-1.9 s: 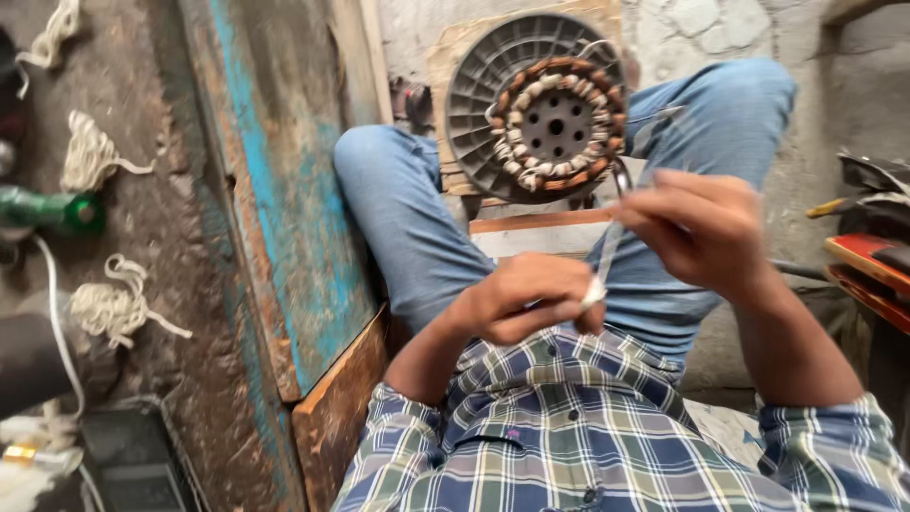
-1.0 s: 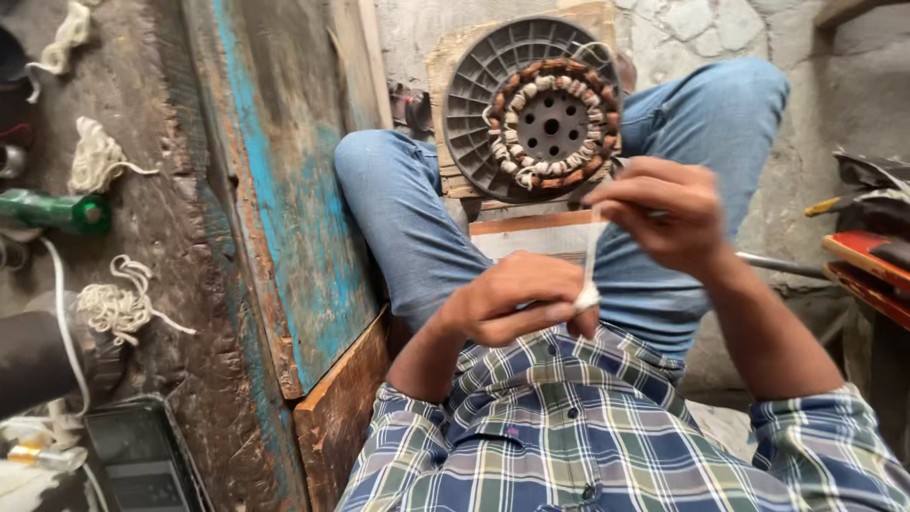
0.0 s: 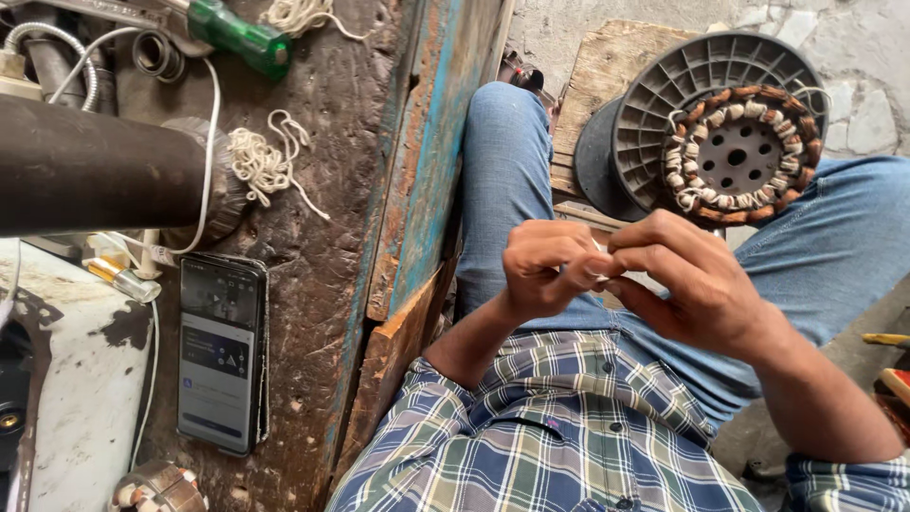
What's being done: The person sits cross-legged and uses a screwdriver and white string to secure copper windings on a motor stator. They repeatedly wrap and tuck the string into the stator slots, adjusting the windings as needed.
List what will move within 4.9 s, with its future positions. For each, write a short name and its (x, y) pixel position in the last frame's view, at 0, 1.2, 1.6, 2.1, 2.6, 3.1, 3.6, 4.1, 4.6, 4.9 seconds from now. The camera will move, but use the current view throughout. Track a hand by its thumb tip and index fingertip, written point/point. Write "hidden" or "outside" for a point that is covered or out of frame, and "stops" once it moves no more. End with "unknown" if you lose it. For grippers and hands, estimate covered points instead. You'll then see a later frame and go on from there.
copper-wound motor stator: (739, 156) (739, 156) (721, 164) (700, 154) (692, 153) (712, 150) (704, 149) stops
coiled white string bundle: (600, 256) (237, 135) stops
white binding string strand: (687, 201) (687, 201) (672, 209) (690, 227) (682, 220) (700, 210) (693, 210) (698, 208) (690, 204) (705, 222)
left hand: (602, 256)/(596, 267) (646, 221)/(663, 170) (647, 223)/(673, 174) (672, 229)/(676, 179) (668, 255)/(668, 242) (673, 217)/(683, 197) (678, 223)/(685, 210) (679, 223)/(688, 199) stops
right hand: (605, 282)/(615, 257) (739, 235)/(760, 217) (671, 218)/(686, 208) (702, 264)/(708, 248) (697, 231)/(711, 208) (721, 209)/(736, 198) (695, 219)/(713, 210) (695, 227)/(723, 202) (694, 221)/(705, 209) (717, 228)/(735, 223)

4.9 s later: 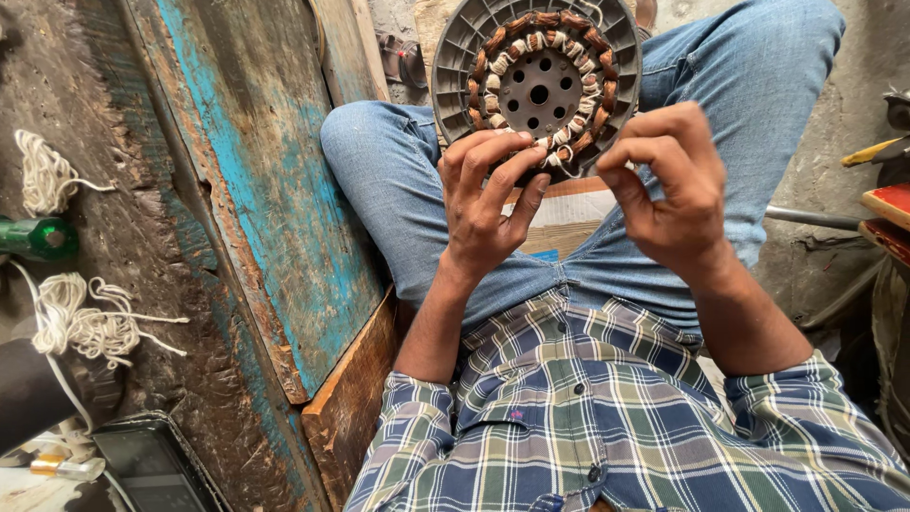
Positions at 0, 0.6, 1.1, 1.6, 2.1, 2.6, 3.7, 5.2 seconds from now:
copper-wound motor stator: (539, 92) (540, 92) (539, 93) (540, 92) (532, 95) (532, 95) (533, 94) (517, 104)
white binding string strand: (566, 165) (561, 167) (555, 165) (562, 177) (562, 199) (552, 160) (539, 158) hidden
left hand: (548, 176)/(541, 151) (548, 175)/(541, 150) (542, 174)/(537, 148) (561, 176)/(560, 159) (573, 256)/(558, 246) (547, 172)/(550, 152) (533, 175)/(515, 143) (547, 173)/(526, 163)
right hand: (580, 165)/(592, 154) (568, 191)/(583, 173) (563, 181)/(572, 165) (574, 206)/(586, 184) (552, 201)/(558, 186) (605, 212)/(626, 189) (578, 147)/(564, 114) (567, 158)/(543, 115)

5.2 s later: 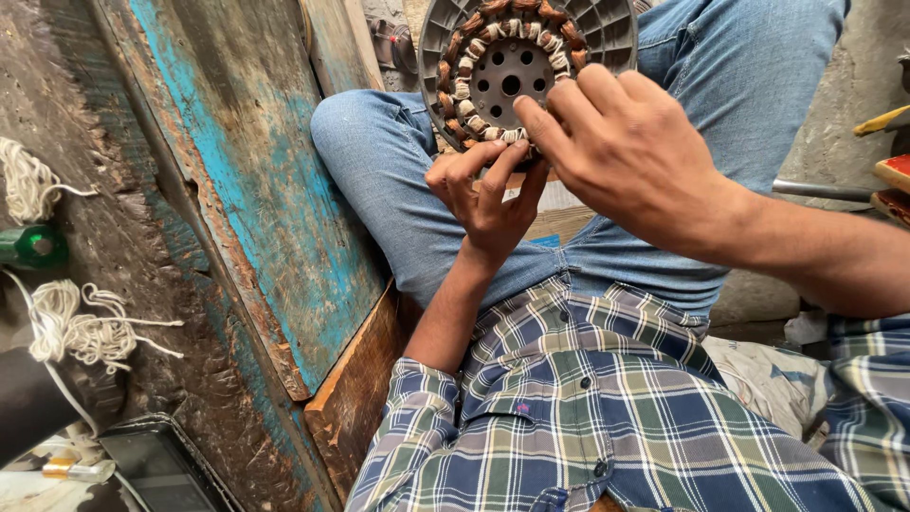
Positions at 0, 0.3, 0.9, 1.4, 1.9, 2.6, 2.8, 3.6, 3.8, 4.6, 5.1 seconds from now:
white binding string strand: hidden (551, 139) (548, 138) (558, 134) (568, 123) (568, 126) (549, 128) (579, 118) (557, 126) (565, 122) (657, 148)
right hand: (563, 139)/(536, 94) (629, 74)/(605, 62) (572, 123)/(562, 92) (576, 114)/(567, 82) (576, 118)/(573, 102) (723, 70)/(730, 58) (563, 135)/(560, 110) (584, 128)/(586, 92) (585, 130)/(556, 91) (584, 112)/(565, 93) (734, 204)/(736, 151)

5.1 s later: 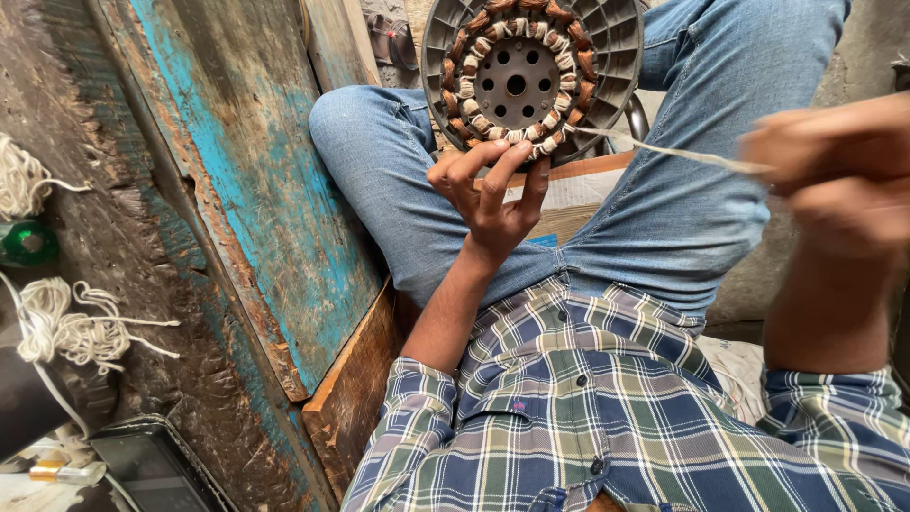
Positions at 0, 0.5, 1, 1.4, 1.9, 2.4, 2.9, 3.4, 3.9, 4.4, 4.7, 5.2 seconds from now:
white binding string strand: (661, 149) (556, 130) (565, 131) (572, 125) (585, 127) (574, 121) (599, 117) (654, 85) (635, 63) (613, 88) (589, 100) (594, 98)
left hand: (545, 161)/(525, 151) (547, 155)/(526, 145) (560, 151)/(544, 144) (561, 157)/(549, 154) (562, 158)/(549, 150) (559, 156)/(546, 151) (560, 158)/(548, 149) (559, 158)/(547, 149) (560, 158)/(549, 149) (557, 159)/(547, 149) (556, 159)/(547, 151) (571, 136)/(581, 111)
right hand: (736, 206)/(741, 154) (569, 131)/(569, 112) (573, 109)/(563, 65) (584, 127)/(579, 93) (618, 206)/(589, 161) (596, 148)/(581, 128) (669, 79)/(664, 67) (738, 54)/(746, 53) (581, 127)/(577, 101) (633, 68)/(641, 43) (587, 106)/(590, 80) (586, 120)/(619, 82)

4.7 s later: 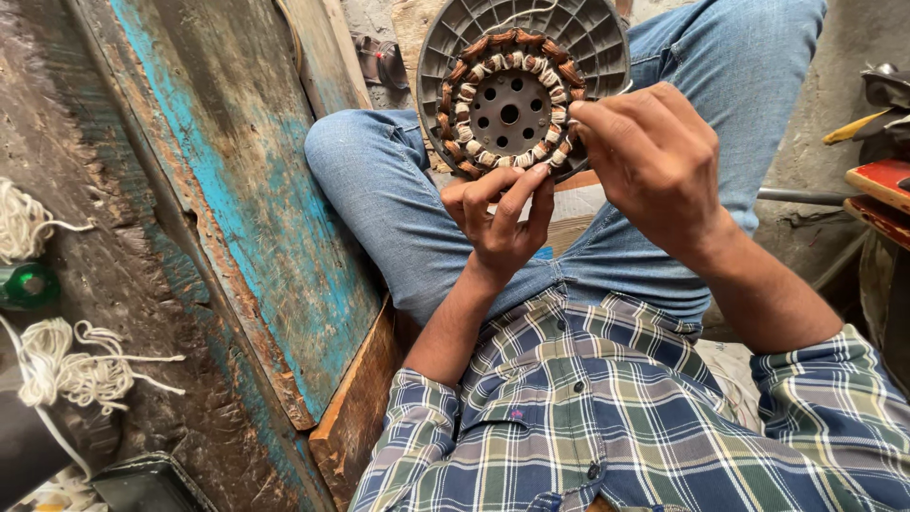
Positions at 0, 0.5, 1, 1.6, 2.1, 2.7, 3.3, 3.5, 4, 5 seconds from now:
copper-wound motor stator: (509, 111) (509, 111) (508, 117) (507, 103) (520, 101) (540, 104) (516, 110) (513, 109) (518, 102) (517, 101)
white binding string strand: (580, 118) (583, 116) (547, 140) hidden hidden hidden (594, 128) stops
yellow-handled screwdriver: hidden hidden hidden hidden hidden outside (667, 162) (650, 164) (654, 148) (653, 155)
left hand: (549, 174)/(541, 168) (564, 153)/(573, 129) (558, 178)/(534, 190) (559, 176)/(529, 92) (596, 145)/(547, 93) (604, 156)/(557, 96) (583, 155)/(541, 115) (587, 154)/(543, 118) (568, 164)/(541, 130) (577, 161)/(558, 132)
right hand: (578, 123)/(580, 100) (578, 136)/(608, 100) (549, 174)/(560, 131) (760, 68)/(759, 49) (321, 39)/(305, 4) outside (656, 173)/(675, 144) (645, 174)/(656, 147) (651, 162)/(657, 142) (651, 165)/(642, 155)

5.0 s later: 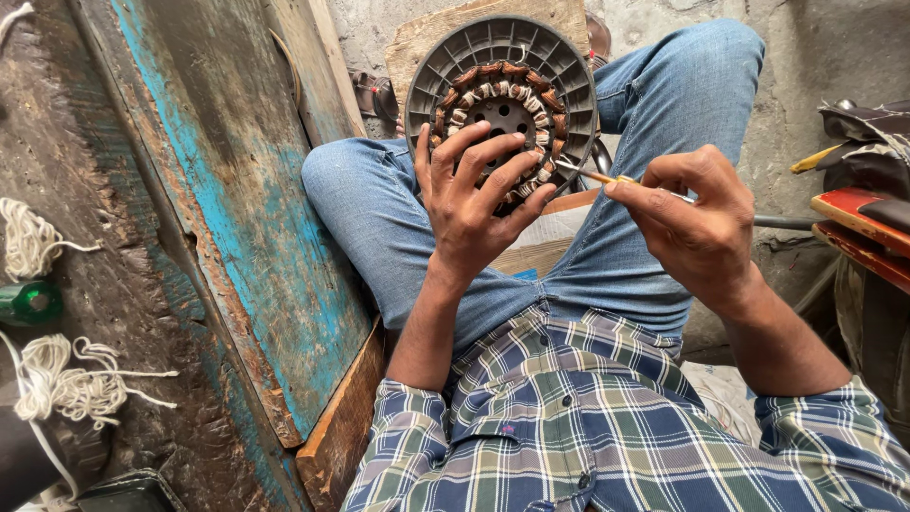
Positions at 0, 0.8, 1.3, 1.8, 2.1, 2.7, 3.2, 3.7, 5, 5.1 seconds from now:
white binding string strand: (567, 159) (567, 159) (567, 159) (567, 159) (567, 159) (548, 182) (612, 210) (612, 210) (571, 180) (572, 183)
yellow-handled screwdriver: (623, 183) (621, 189) (618, 189) (604, 191) (606, 195) (594, 209) (785, 130) (643, 180) (620, 201) (615, 202)
left hand: (555, 189)/(536, 163) (557, 189)/(538, 161) (555, 172)/(541, 163) (542, 177)/(541, 172) (542, 181)/(543, 169) (549, 183)/(514, 150) (560, 214)/(560, 208) (544, 190)/(541, 174) (540, 185)/(546, 158) (544, 186)/(553, 159)
right hand: (623, 193)/(612, 183) (613, 202)/(619, 180) (619, 206)/(624, 184) (605, 206)/(610, 185) (601, 203)/(607, 182) (588, 228)/(579, 199) (769, 153)/(785, 128) (622, 189)/(641, 167) (602, 211)/(613, 185) (600, 214)/(611, 187)

